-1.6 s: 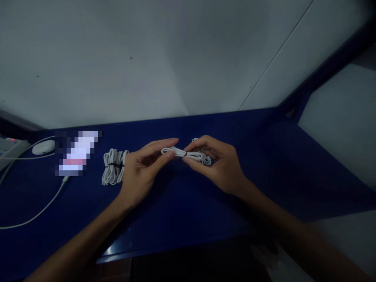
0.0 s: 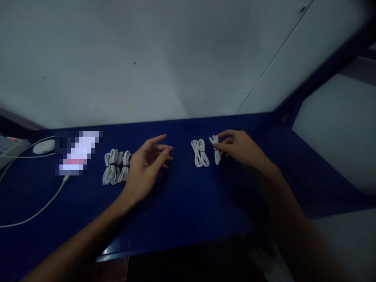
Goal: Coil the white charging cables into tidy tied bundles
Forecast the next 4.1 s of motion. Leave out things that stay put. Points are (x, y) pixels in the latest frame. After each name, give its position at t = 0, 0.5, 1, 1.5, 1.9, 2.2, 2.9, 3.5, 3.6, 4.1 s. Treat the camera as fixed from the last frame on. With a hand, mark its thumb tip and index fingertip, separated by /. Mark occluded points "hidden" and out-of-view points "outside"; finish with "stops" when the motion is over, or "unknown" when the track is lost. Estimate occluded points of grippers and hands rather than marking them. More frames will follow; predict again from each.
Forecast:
coiled white charging cable: (216, 150) (211, 153) (208, 144) stops
coiled white charging cable: (114, 165) (114, 165) (114, 165) (115, 162) (117, 161) (154, 164) (175, 155) (180, 158) stops
black twist tie: hidden hidden hidden hidden hidden (154, 163) (176, 158) (180, 159) stops
left hand: (171, 150)/(168, 136) (170, 150)/(167, 133) (89, 159)/(89, 161) (121, 163)/(110, 168) (125, 159)/(117, 162) (156, 168)/(157, 161) (186, 170)/(182, 150) (182, 160)/(186, 151) (184, 162)/(187, 153) (182, 160)/(183, 151)
right hand: (212, 145)/(214, 140) (207, 147)/(207, 142) (211, 139)/(211, 139) (213, 137)/(213, 140) (210, 145)/(211, 147) (209, 143)/(210, 146) (180, 159)/(179, 158) (182, 159)/(180, 157) (182, 161)/(183, 160) (182, 158)/(184, 161)

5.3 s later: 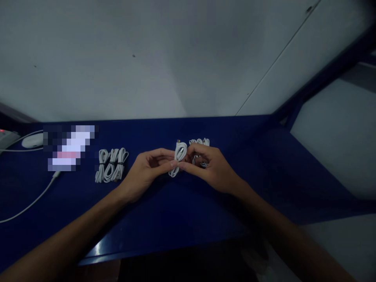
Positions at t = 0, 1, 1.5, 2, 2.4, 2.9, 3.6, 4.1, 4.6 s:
coiled white charging cable: (179, 159) (174, 158) (176, 157) (170, 156) (167, 153) (168, 154) (177, 160) (173, 159) (176, 156)
left hand: (179, 162)/(182, 154) (178, 161)/(183, 158) (181, 166)/(180, 159) (174, 155)/(178, 152) (170, 152)/(173, 151) (172, 153)/(174, 153) (181, 168)/(183, 159) (176, 161)/(175, 160) (177, 165)/(177, 155)
right hand: (177, 167)/(185, 165) (183, 159)/(184, 161) (183, 158)/(184, 167) (184, 162)/(180, 165) (212, 139)/(214, 147) (204, 145)/(209, 151) (183, 156)/(186, 174) (183, 162)/(180, 170) (179, 157)/(178, 173)

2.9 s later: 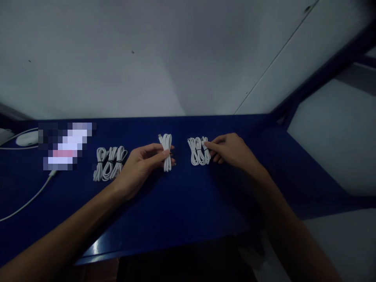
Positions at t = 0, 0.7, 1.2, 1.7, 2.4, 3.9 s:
coiled white charging cable: (167, 153) (176, 158) (172, 157) (175, 154) (176, 154) (172, 151)
left hand: (171, 151)/(173, 151) (180, 166)/(182, 158) (175, 159)/(174, 158) (176, 163)/(176, 153) (175, 162)/(176, 153) (175, 157)/(172, 154)
right hand: (203, 144)/(208, 150) (182, 155)/(184, 172) (182, 161)/(179, 169) (178, 155)/(176, 172) (179, 152)/(177, 169) (183, 155)/(182, 166)

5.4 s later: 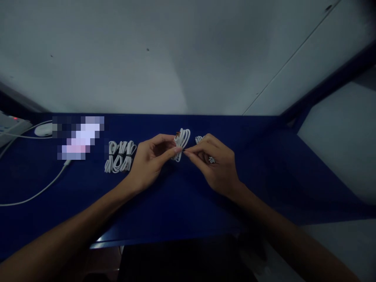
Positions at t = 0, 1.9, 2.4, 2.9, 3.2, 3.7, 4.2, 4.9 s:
coiled white charging cable: (181, 145) (175, 142) (175, 143) (180, 149) (182, 151) (175, 148) (159, 146) (155, 151)
black twist tie: (183, 150) (177, 145) (178, 146) (183, 154) (185, 156) (179, 159) (185, 161) (180, 150)
left hand: (185, 151)/(181, 146) (177, 143)/(177, 142) (177, 145)/(178, 144) (183, 150)/(182, 149) (185, 155)/(184, 150) (181, 148)/(178, 145) (177, 143)/(178, 141) (176, 145)/(175, 155)

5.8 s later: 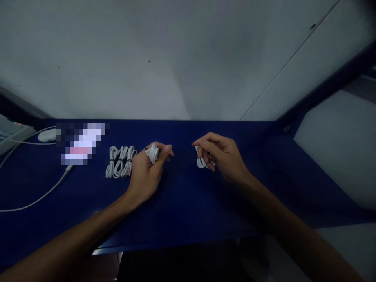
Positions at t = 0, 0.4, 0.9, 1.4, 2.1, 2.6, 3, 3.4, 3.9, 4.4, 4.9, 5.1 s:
coiled white charging cable: (153, 155) (163, 160) (162, 156) (169, 156) (181, 159) (180, 159) (181, 159) (183, 165) (182, 164) (182, 164) (185, 158) (184, 157)
left hand: (171, 146)/(171, 156) (180, 155)/(177, 165) (180, 154)/(177, 155) (168, 148)/(173, 140) (185, 159)/(183, 146) (182, 153)/(182, 151) (184, 159)/(178, 153) (186, 164)/(180, 160) (185, 164)/(180, 161) (187, 165)/(180, 158) (180, 152)/(180, 150) (179, 150)/(180, 150)
right hand: (199, 141)/(196, 148) (185, 161)/(185, 165) (188, 155)/(189, 158) (188, 151)/(194, 159) (181, 154)/(185, 159) (183, 153)/(190, 155) (182, 156)/(186, 155) (178, 161)/(187, 161) (178, 163)/(185, 162) (183, 156)/(191, 159) (188, 147)/(196, 153) (189, 147)/(192, 155)

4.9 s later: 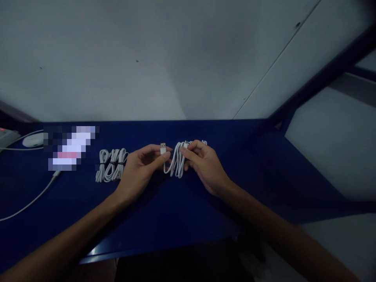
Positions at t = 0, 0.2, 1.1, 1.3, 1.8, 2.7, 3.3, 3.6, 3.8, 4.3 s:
coiled white charging cable: (177, 159) (176, 158) (175, 166) stops
left hand: (171, 153)/(172, 151) (170, 151)/(172, 151) (176, 163)/(167, 164) (176, 162)/(168, 162) (173, 157)/(174, 158) (174, 159)/(174, 157) (172, 157)/(173, 155) (172, 157)/(174, 155) (172, 157)/(174, 157) (173, 158)/(174, 159)
right hand: (180, 148)/(188, 154) (180, 148)/(184, 155) (176, 154)/(182, 162) (175, 158)/(178, 164) (177, 154)/(173, 160) (175, 156)/(181, 163) (177, 156)/(176, 165) (175, 158)/(176, 167) stops

